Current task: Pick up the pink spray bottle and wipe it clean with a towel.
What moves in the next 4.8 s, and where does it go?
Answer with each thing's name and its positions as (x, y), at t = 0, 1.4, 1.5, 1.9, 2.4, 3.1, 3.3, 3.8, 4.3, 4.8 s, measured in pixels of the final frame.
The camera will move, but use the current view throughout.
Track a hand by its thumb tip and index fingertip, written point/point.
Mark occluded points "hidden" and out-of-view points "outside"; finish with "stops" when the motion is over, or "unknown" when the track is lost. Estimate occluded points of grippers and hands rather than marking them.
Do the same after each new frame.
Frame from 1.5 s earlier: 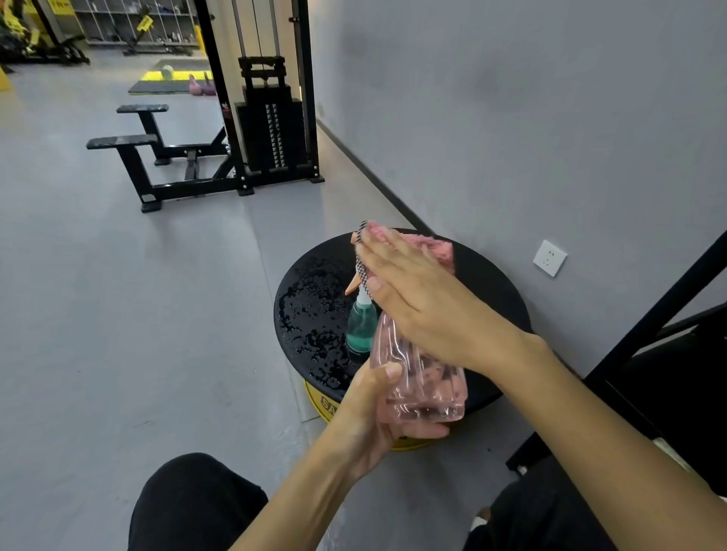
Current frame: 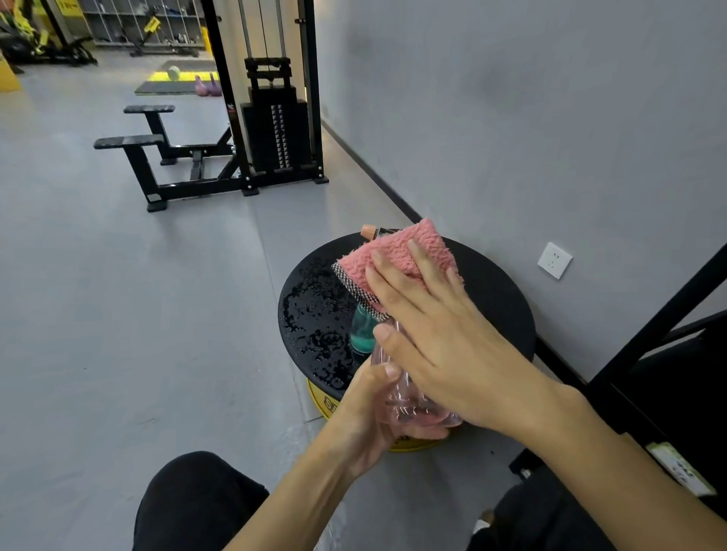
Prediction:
pink towel with checkered trim: (395, 266) (393, 270) (395, 266) (400, 267) (396, 264) (380, 267) (386, 267) (383, 274) (377, 272) (389, 275)
left hand: (419, 382)/(437, 349) (422, 383)/(434, 356) (425, 382)/(435, 353) (422, 386)/(433, 354) (429, 385)/(434, 349) (410, 388)/(423, 349) (421, 389)/(429, 348) (430, 397)/(436, 355) (416, 396)/(431, 359) (411, 396)/(424, 363)
right hand: (381, 322)/(367, 258) (386, 303)/(373, 258) (393, 283)/(385, 238) (402, 297)/(389, 246) (386, 281)/(380, 234) (384, 275)/(380, 231) (365, 281)/(355, 233) (380, 279)/(374, 231) (388, 284)/(375, 240) (385, 305)/(371, 253)

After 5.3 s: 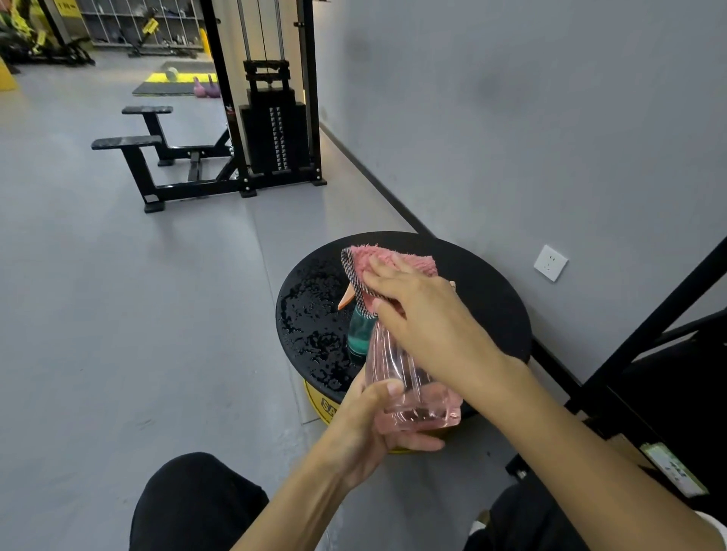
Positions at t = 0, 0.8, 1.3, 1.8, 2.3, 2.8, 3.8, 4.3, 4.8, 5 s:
pink spray bottle: (404, 361) (396, 352) (396, 356) (394, 356) (391, 358) (392, 358) (392, 363) (390, 365) (396, 365) (383, 361)
pink towel with checkered trim: (387, 276) (379, 311) (387, 322) (396, 330) (396, 334) (395, 334) (390, 307) (384, 302) (387, 304) (382, 312)
left hand: (419, 391)/(422, 357) (405, 388)/(415, 352) (379, 367)/(422, 343) (372, 370)/(412, 357) (379, 369)/(417, 354) (374, 375)/(418, 354) (404, 397)/(427, 361) (401, 395)/(428, 372) (404, 389)/(417, 364) (397, 383)/(415, 366)
right hand: (372, 288)/(358, 250) (381, 321)/(357, 283) (382, 334)/(376, 272) (376, 361)/(361, 298) (378, 372)/(357, 309) (376, 372)/(352, 307) (396, 322)/(377, 271) (397, 313)/(380, 265) (402, 318)/(386, 268) (390, 341)/(376, 285)

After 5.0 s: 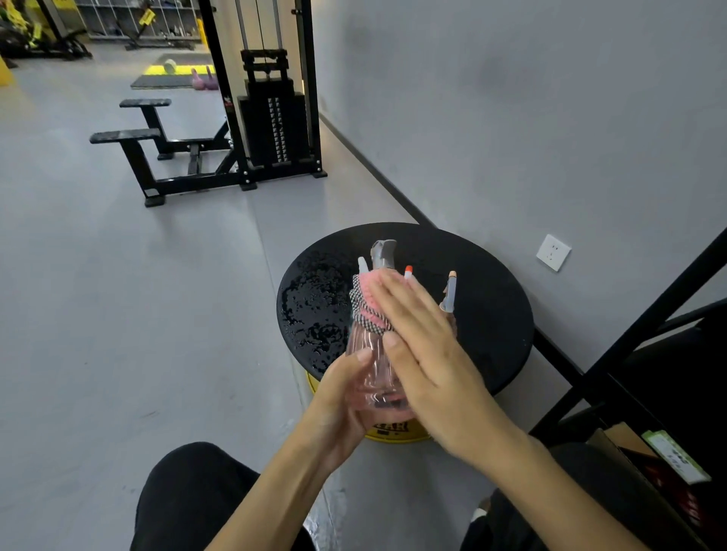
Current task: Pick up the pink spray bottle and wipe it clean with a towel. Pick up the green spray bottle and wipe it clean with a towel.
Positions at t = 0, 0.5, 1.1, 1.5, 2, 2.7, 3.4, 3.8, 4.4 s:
pink spray bottle: (381, 350) (378, 345) (332, 304) (318, 312) stops
green spray bottle: (356, 320) (356, 320) (356, 320) (356, 320) (356, 320) (356, 320) (374, 278) stops
pink towel with checkered trim: (378, 300) (372, 290) (366, 361) (381, 343) (387, 325) (395, 322) (414, 322) (420, 319) (418, 312)
left hand: (394, 371)/(413, 355) (394, 378)/(403, 341) (344, 310)/(358, 313) (333, 334)/(319, 309) (328, 337)/(316, 311) (322, 322)/(302, 297) (369, 336)/(353, 298) (373, 339)/(359, 302) (377, 334)/(371, 303)
right hand: (387, 329)/(372, 273) (387, 312)/(375, 264) (382, 365)/(358, 325) (379, 334)/(366, 305) (388, 314)/(380, 292) (398, 310)/(389, 288) (417, 312)/(411, 290) (425, 311)/(418, 288) (424, 300)/(418, 278)

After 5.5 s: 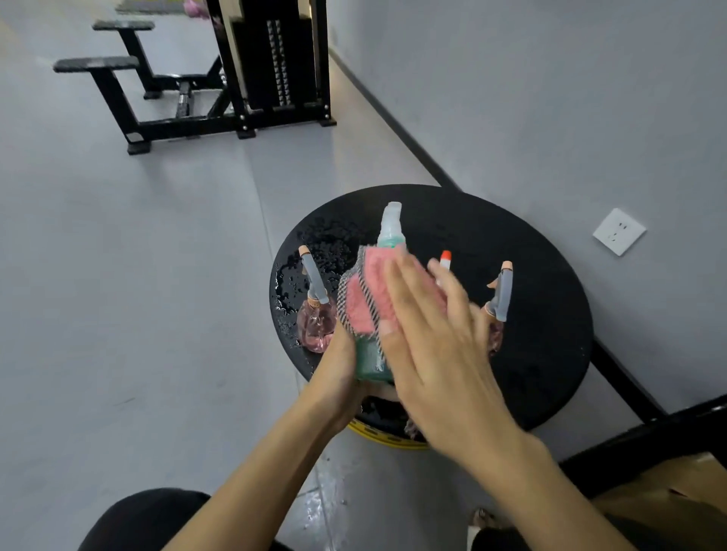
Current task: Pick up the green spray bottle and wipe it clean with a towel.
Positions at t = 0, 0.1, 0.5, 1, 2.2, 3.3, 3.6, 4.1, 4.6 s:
pink towel with checkered trim: (384, 293) (384, 266) (375, 321) (381, 304) (393, 264) (386, 283) (380, 309) (379, 302) (383, 287)
left hand: (372, 290)/(416, 301) (362, 287)/(419, 300) (384, 305)/(408, 307) (387, 307)/(408, 293) (368, 295)/(425, 289) (380, 303)/(424, 303) (369, 283)/(415, 291) (382, 297)/(418, 294) (368, 294)/(423, 302)
right hand: (387, 315)/(389, 251) (391, 280)/(404, 221) (380, 349)/(372, 283) (376, 344)/(382, 267) (389, 274)/(402, 222) (394, 285)/(394, 231) (374, 329)/(383, 265) (374, 306)/(390, 240) (386, 284)/(399, 222)

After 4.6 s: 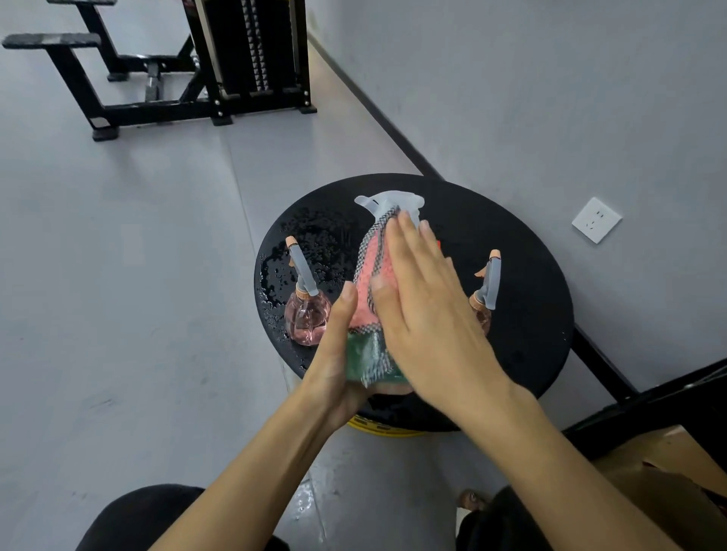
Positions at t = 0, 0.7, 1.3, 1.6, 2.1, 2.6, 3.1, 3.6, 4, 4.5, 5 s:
green spray bottle: (383, 302) (388, 303) (398, 304) (410, 305) (409, 313) (410, 314) (414, 316) (420, 321) (408, 313) (412, 316) (416, 323)
pink towel with checkered trim: (378, 277) (391, 292) (397, 286) (398, 262) (396, 269) (393, 262) (396, 262) (420, 229) (387, 225) stops
left hand: (365, 285)/(419, 292) (397, 317)/(432, 314) (423, 359)/(421, 309) (419, 350)/(429, 319) (427, 386)/(437, 331) (425, 391)/(435, 330) (429, 401)/(437, 332) (437, 403)/(444, 333) (416, 380)/(431, 326) (426, 388)/(437, 334) (423, 402)/(439, 337)
right hand: (381, 274)/(394, 211) (372, 304)/(408, 229) (398, 296)/(401, 228) (408, 256)/(403, 205) (405, 265)/(402, 213) (401, 263)/(397, 211) (404, 260)/(396, 210) (441, 260)/(420, 211) (384, 244)/(379, 194) (393, 234)/(392, 185) (375, 250)/(360, 209)

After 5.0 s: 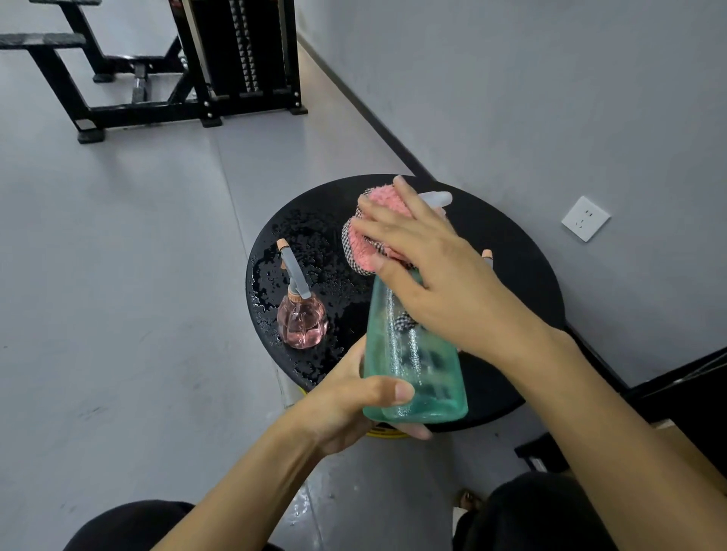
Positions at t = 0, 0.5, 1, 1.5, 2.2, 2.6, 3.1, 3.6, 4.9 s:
pink towel with checkered trim: (379, 228) (394, 233) (417, 245) (397, 228) (395, 224) (400, 221) (393, 221) (387, 221) (387, 234)
left hand: (416, 405)/(432, 338) (407, 397)/(427, 332) (414, 407)/(432, 338) (424, 401)/(433, 335) (412, 392)/(429, 334) (406, 382)/(428, 332) (414, 386)/(430, 333) (416, 388)/(425, 329) (422, 399)/(431, 337)
right hand: (367, 252)/(351, 211) (420, 230)/(419, 218) (423, 214)/(441, 209) (412, 207)/(407, 167) (384, 240)/(381, 185) (389, 251)/(394, 187) (393, 245)/(410, 180) (388, 242)/(393, 183) (372, 261)/(358, 212)

